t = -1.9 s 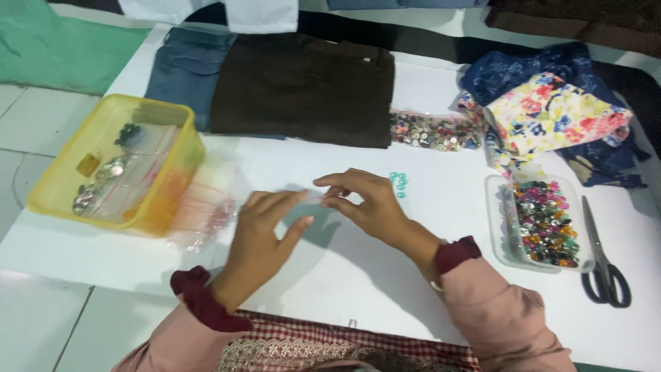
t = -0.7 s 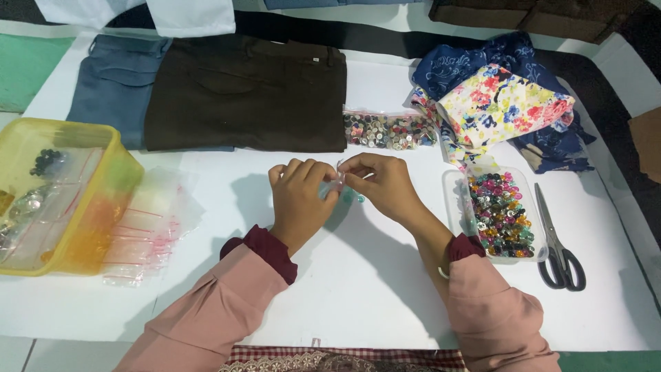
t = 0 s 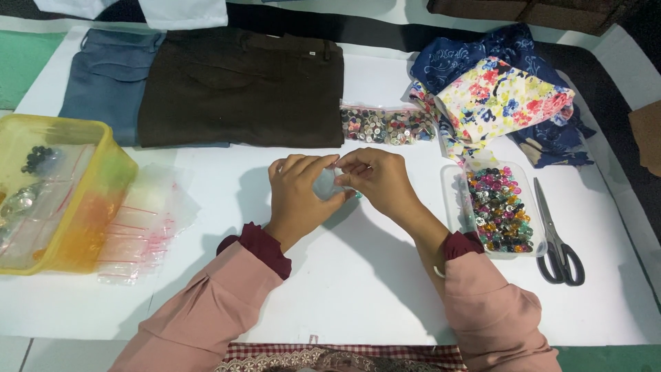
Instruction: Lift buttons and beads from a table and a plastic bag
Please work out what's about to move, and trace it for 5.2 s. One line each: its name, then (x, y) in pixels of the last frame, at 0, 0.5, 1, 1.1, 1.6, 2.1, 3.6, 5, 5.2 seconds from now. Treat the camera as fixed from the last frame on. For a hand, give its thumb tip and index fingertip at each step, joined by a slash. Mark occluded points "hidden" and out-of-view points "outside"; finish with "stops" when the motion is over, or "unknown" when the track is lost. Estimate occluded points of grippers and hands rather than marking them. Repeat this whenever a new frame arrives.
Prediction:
teal button: hidden hidden hidden hidden hidden hidden hidden (363, 166) (350, 153)
left hand: (342, 192)/(339, 160) (341, 180)/(329, 159) (339, 178)/(326, 152) (338, 178)/(324, 151) (338, 177)/(325, 151) (349, 186)/(339, 161) (345, 181)/(331, 157) stops
right hand: (337, 180)/(338, 166) (362, 190)/(358, 187) (357, 191)/(348, 188) (356, 194)/(349, 191) (358, 174)/(357, 162) (345, 172)/(341, 159) (362, 159)/(356, 147) (366, 169)/(365, 162) (352, 160)/(351, 147)

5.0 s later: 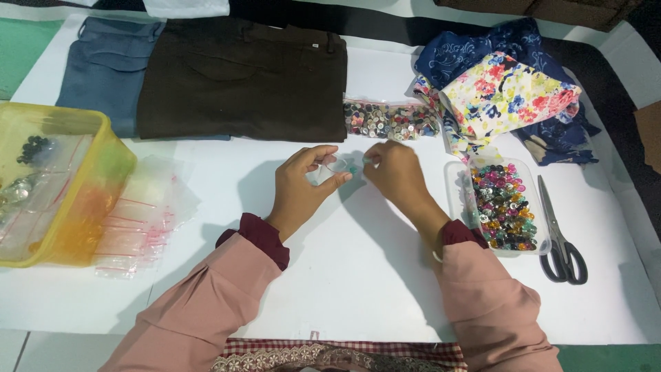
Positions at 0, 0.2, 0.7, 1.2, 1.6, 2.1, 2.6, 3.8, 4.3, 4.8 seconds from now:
small clear zip bag: (327, 169) (327, 170) (327, 170) (326, 167) (329, 168) (329, 169) (329, 163) outside (76, 154) (64, 153)
teal button: (367, 161) (355, 147) hidden hidden hidden hidden hidden hidden hidden hidden
teal button: (352, 169) (352, 169) (352, 169) (351, 173) (355, 146) (340, 153) hidden hidden hidden hidden
left hand: (348, 175)/(335, 150) (349, 175)/(337, 150) (348, 174)/(336, 151) (347, 169)/(334, 147) (350, 173)/(337, 149) (352, 173)/(340, 150) (332, 159)/(327, 128) outside outside (46, 186)/(72, 176)
right hand: (370, 165)/(369, 157) (357, 155)/(356, 141) (354, 149)/(352, 138) (358, 181)/(349, 172) (352, 152)/(354, 137) (344, 153)/(341, 144) (341, 165)/(338, 159) outside (55, 137)/(53, 136) (81, 150)/(86, 147)

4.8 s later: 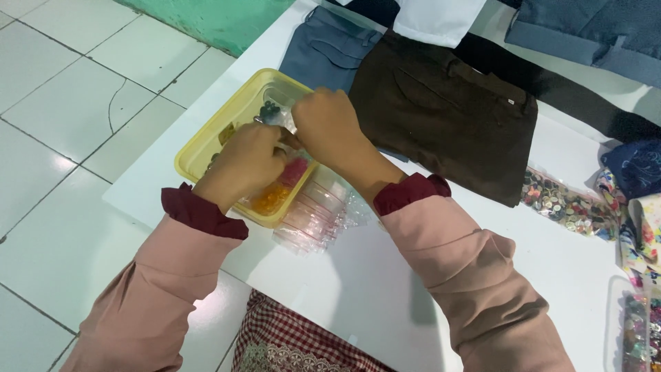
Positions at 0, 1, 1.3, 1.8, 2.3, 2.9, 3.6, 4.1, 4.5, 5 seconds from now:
small clear zip bag: (289, 126) (314, 141) (314, 141) hidden hidden hidden hidden hidden hidden hidden
dark round button: hidden hidden hidden hidden hidden hidden hidden hidden (619, 285) (528, 239)
dark round button: hidden hidden hidden hidden hidden hidden hidden hidden outside (592, 273)
left hand: (278, 153)/(291, 149) (463, 231)/(496, 219) (576, 309)/(593, 299) (651, 335)/outside (644, 324)/(655, 324) outside outside outside (616, 286)/(634, 284) (525, 237)/(532, 236)
right hand: (301, 129)/(309, 129) (478, 222)/(470, 212) (643, 293)/(639, 276) outside outside outside (660, 335)/(658, 320) (647, 328)/(657, 322) outside (585, 272)/(601, 268)

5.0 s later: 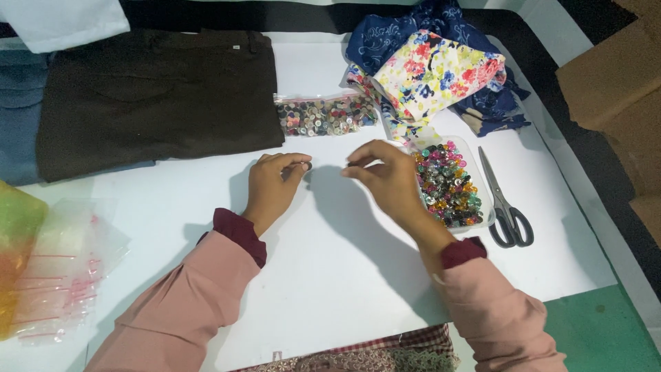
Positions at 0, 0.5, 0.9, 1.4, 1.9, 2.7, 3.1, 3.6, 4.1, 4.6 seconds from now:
dark round button: (345, 168) (315, 171) stops
dark round button: hidden hidden hidden hidden hidden hidden (422, 160) (337, 171) (312, 183) (308, 181)
dark round button: hidden hidden hidden hidden hidden hidden hidden (441, 161) (384, 162) (316, 183)
left hand: (303, 167)/(308, 161) (303, 169)/(307, 167) (303, 167)/(309, 157) (394, 180)/(403, 171) (424, 167)/(434, 160) (429, 160)/(429, 158) (419, 163)/(420, 162) (335, 168)/(335, 168) (308, 180)/(308, 182) (299, 182)/(302, 178)
right hand: (345, 169)/(350, 159) (319, 170)/(315, 165) (323, 173)/(317, 163) (456, 157)/(452, 148) (434, 172)/(433, 166) (446, 176)/(441, 168) (446, 175)/(438, 173) (439, 163)/(442, 160) (382, 166)/(391, 161) (321, 181)/(319, 176)

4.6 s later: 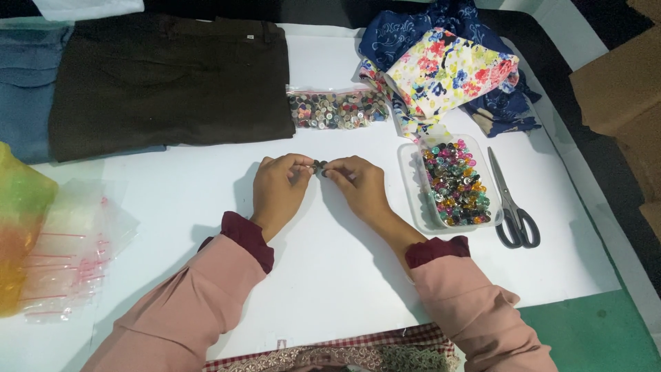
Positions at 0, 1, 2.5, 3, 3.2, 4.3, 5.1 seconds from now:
dark round button: hidden hidden hidden hidden (437, 160) (316, 183) (314, 180)
dark round button: hidden hidden hidden hidden (443, 167) (330, 181) (324, 179)
left hand: (307, 171)/(311, 167) (424, 174)/(430, 170) (444, 162)/(439, 163) (442, 158)/(437, 159) (437, 162)/(432, 162) (309, 185)/(306, 189) (308, 181)/(304, 185)
right hand: (329, 172)/(327, 167) (460, 150)/(459, 141) (452, 181)/(450, 173) (456, 171)/(454, 163) (449, 175)/(447, 163) (336, 182)/(335, 180) (334, 176)/(334, 178)

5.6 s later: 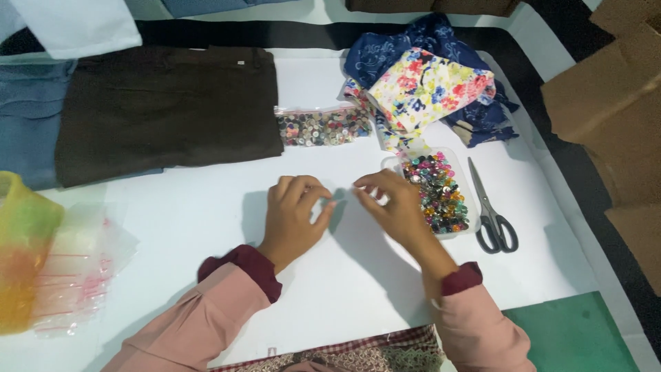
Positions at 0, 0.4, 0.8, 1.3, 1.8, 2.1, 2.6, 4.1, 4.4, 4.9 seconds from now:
dark round button: hidden hidden hidden hidden (426, 180) (405, 190) (306, 198) (304, 203) stops
dark round button: hidden hidden hidden hidden hidden (438, 184) (418, 177) (312, 202) stops
left hand: (330, 204)/(327, 201) (401, 202)/(407, 195) (426, 190)/(427, 188) (431, 190)/(428, 192) (422, 181)/(420, 181) (399, 193)/(397, 192) (302, 201)/(302, 202) (269, 223)/(266, 219) (138, 256)/(126, 248) (92, 287)/(68, 288)
right hand: (356, 191)/(354, 185) (443, 191)/(436, 183) (442, 191)/(441, 190) (449, 182)/(449, 182) (447, 187)/(445, 179) (444, 190)/(442, 183) (419, 177)/(420, 174) (318, 195)/(317, 192) (233, 243)/(221, 239) (99, 263)/(70, 259)

